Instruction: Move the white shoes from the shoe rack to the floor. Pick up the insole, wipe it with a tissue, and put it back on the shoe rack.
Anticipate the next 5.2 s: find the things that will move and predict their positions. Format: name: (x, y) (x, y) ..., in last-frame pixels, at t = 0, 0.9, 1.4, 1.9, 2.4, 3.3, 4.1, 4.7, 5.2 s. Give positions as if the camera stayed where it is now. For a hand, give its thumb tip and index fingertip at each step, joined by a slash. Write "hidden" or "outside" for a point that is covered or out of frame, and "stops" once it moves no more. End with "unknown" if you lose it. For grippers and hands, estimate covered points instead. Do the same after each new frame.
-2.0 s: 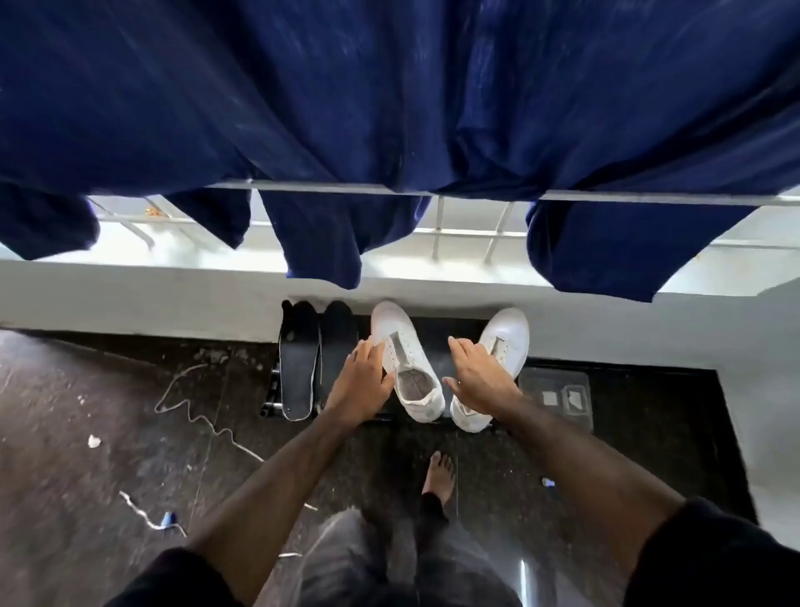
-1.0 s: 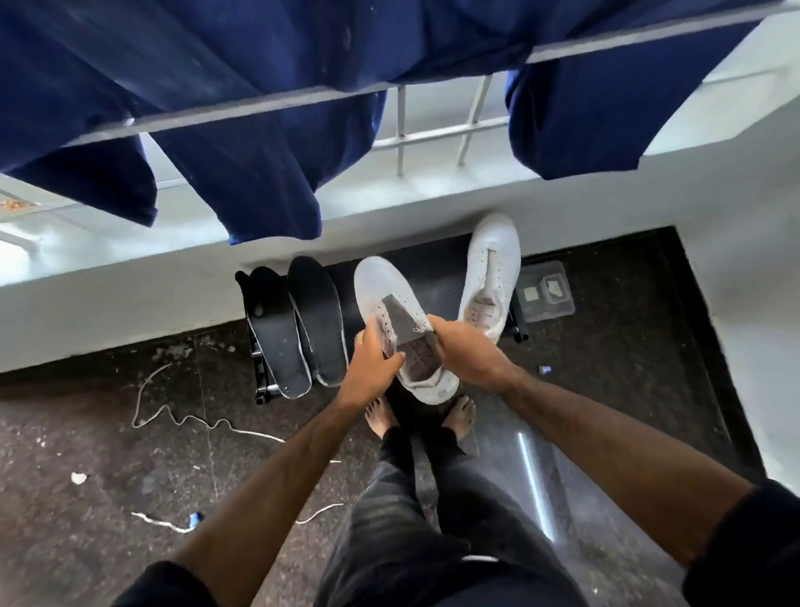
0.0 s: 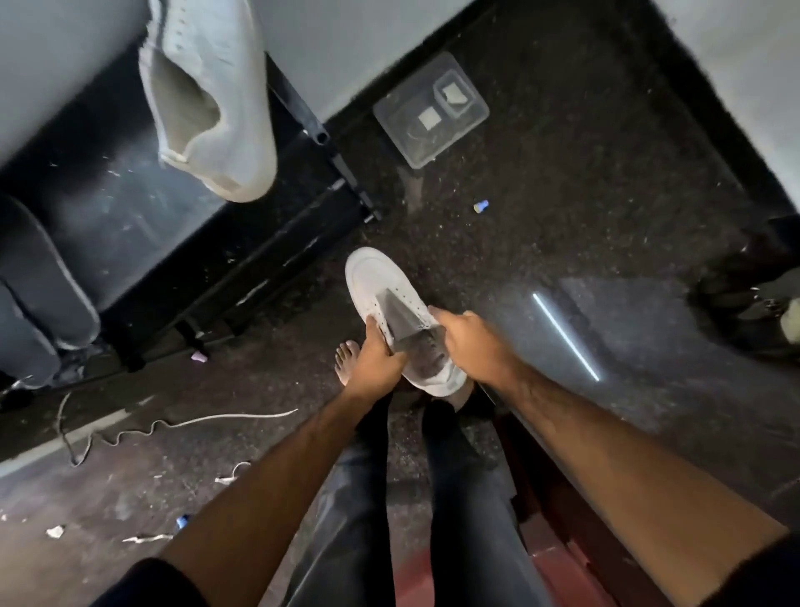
white sneaker: (402, 319) (391, 281) stops
white sneaker: (210, 88) (210, 88) (210, 88) (215, 73) (417, 171) (422, 255) (428, 261) stops
left hand: (407, 347)/(371, 311) (385, 313)/(387, 293) (149, 207)/(160, 172) (173, 140)/(186, 105) (442, 213)/(384, 173) (425, 283)/(409, 262) (415, 301)/(381, 266) (61, 493)/outside outside
right hand: (447, 332)/(426, 305) (419, 294)/(417, 272) (269, 138)/(267, 100) (234, 100)/(237, 64) (474, 193)/(456, 141) (447, 265)/(436, 245) (440, 271)/(420, 221) (116, 394)/(38, 312) outside

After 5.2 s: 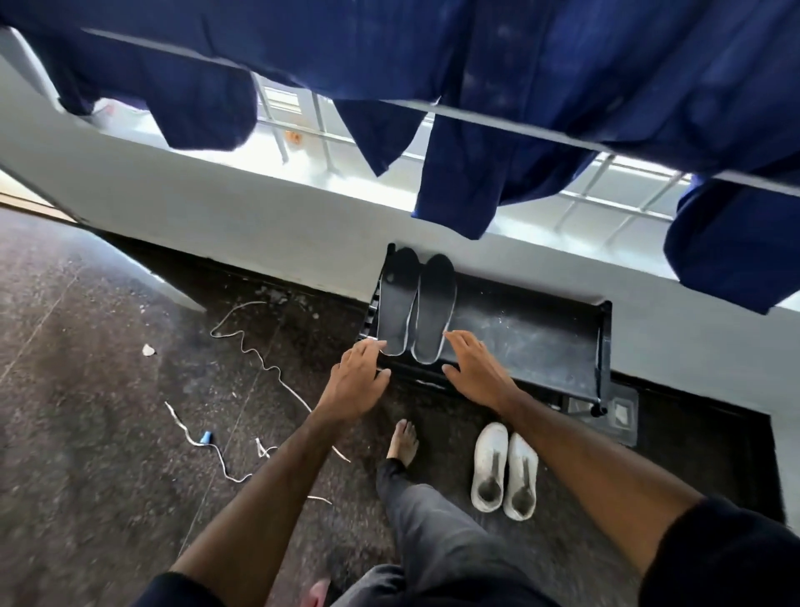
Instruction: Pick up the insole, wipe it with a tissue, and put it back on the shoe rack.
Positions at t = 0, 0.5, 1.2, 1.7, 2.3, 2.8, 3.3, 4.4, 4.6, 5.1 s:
black insole with a worn spot: (398, 302) (398, 302) (390, 298) (411, 314) (671, 506) (799, 558) outside (606, 443) (608, 444) (709, 475)
white tissue: (621, 414) (621, 414) (621, 414) (621, 414) (621, 414) (621, 414) (621, 414) (619, 412) (617, 411) (741, 438)
left hand: (387, 371)/(383, 343) (378, 323)/(376, 304) (369, 314)/(371, 300) (406, 319)/(412, 314) (673, 512)/(681, 497) outside outside (608, 452)/(604, 445) (609, 452)/(605, 445) (715, 478)/(686, 457)
right hand: (446, 367)/(446, 332) (413, 337)/(418, 319) (390, 328)/(394, 319) (414, 357)/(418, 342) (726, 592)/(726, 587) outside outside (625, 419)/(625, 412) (628, 415)/(625, 414) (750, 447)/(743, 430)

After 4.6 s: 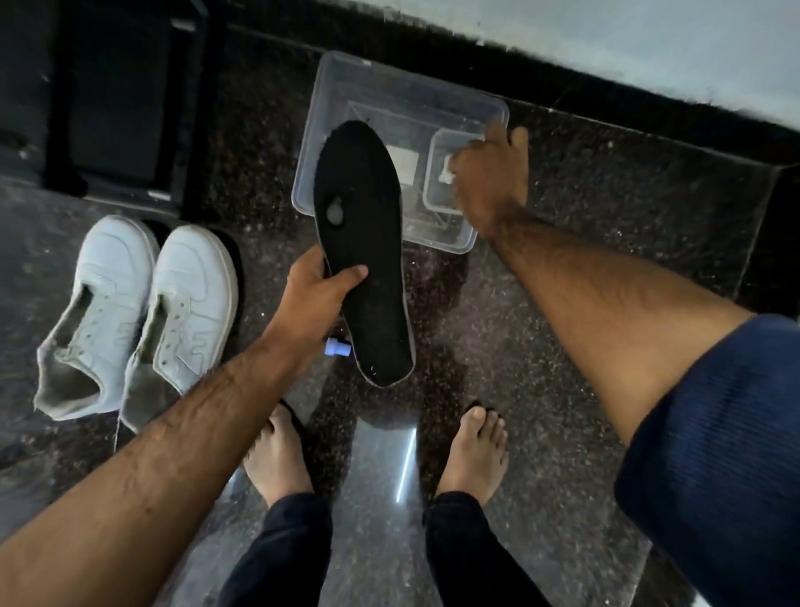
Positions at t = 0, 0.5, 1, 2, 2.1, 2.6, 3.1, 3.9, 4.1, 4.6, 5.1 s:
black insole with a worn spot: (365, 253) hidden hidden hidden hidden hidden outside outside outside outside outside

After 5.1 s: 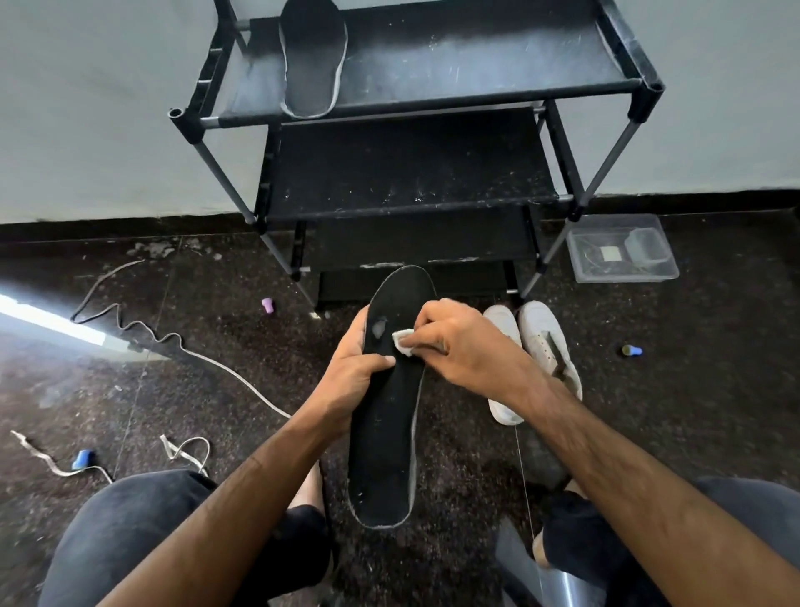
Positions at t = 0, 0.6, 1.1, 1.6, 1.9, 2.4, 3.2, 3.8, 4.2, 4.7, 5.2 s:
black insole with a worn spot: (390, 395) (404, 413) (394, 395) (409, 392) (411, 404) (408, 409) (416, 381) (398, 345) (408, 346) (412, 349) (434, 368)
white tissue: (404, 340) (441, 294) (416, 337) (419, 334) (464, 269) (443, 273) (383, 326) (379, 335) (450, 282) (433, 298) (417, 289)
left hand: (396, 366)/(403, 307) (412, 375)/(424, 313) (399, 363)/(412, 311) (411, 364)/(419, 331) (413, 369)/(418, 315) (417, 376)/(423, 319) (356, 317)/(412, 318) (361, 314)/(387, 311) (370, 318)/(392, 307) (370, 321)/(397, 309) (388, 327)/(406, 310)
right hand: (414, 352)/(401, 346) (448, 303)/(441, 300) (426, 345)/(415, 339) (427, 343)/(418, 335) (468, 284)/(466, 270) (454, 287)/(449, 275) (389, 332)/(382, 325) (383, 344)/(378, 338) (449, 283)/(452, 288) (427, 295)/(433, 306) (422, 298)/(421, 302)

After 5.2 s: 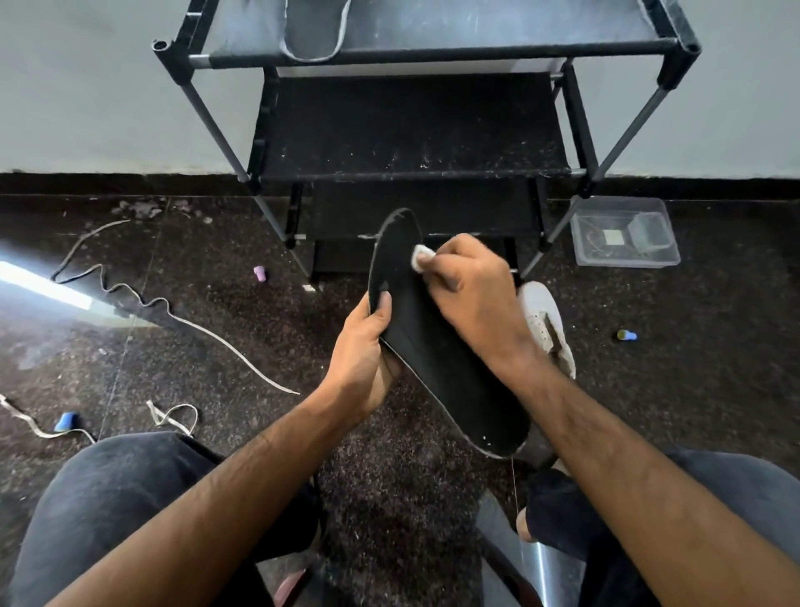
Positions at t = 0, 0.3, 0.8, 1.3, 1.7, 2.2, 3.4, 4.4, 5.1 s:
black insole with a worn spot: (435, 342) (406, 316) (386, 302) (381, 301) (381, 297) (379, 292) (380, 265) (380, 259) (395, 266)
white tissue: (421, 258) (405, 276) (410, 271) (394, 291) (443, 262) (376, 351) (367, 325) (389, 300) (445, 271)
left hand: (389, 296)/(409, 280) (368, 286)/(388, 275) (350, 278)/(370, 263) (349, 278)/(370, 263) (348, 277)/(367, 261) (345, 275)/(368, 262) (352, 268)/(427, 291) (379, 287)/(396, 265) (379, 285)/(393, 269)
right hand: (426, 268)/(424, 272) (411, 286)/(410, 287) (414, 283)/(412, 274) (401, 308)/(397, 299) (443, 272)/(444, 267) (383, 349)/(371, 338) (370, 332)/(359, 325) (391, 316)/(383, 308) (443, 274)/(444, 271)

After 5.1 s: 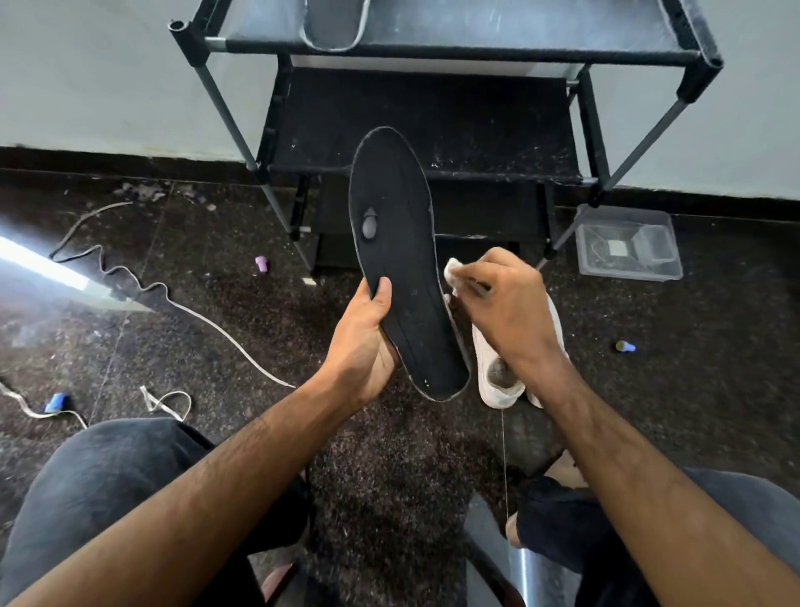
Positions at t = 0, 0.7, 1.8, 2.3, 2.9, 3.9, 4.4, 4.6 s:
black insole with a worn spot: (402, 264) (384, 256) (378, 234) (363, 222) (359, 236) (360, 212) (354, 197) (331, 205)
white tissue: (452, 272) (414, 285) (441, 285) (443, 291) (383, 363) (405, 289) (406, 284) (376, 346)
left hand: (385, 282)/(400, 267) (370, 275)/(390, 258) (372, 276)/(400, 265) (360, 269)/(392, 262) (351, 265)/(382, 263) (372, 273)/(402, 264) (368, 268)/(398, 258) (353, 265)/(375, 254)
right hand: (451, 274)/(452, 272) (421, 297)/(414, 284) (439, 296)/(438, 293) (443, 299)/(445, 303) (390, 362)/(379, 353) (418, 297)/(407, 285) (420, 298)/(410, 281) (389, 355)/(373, 347)

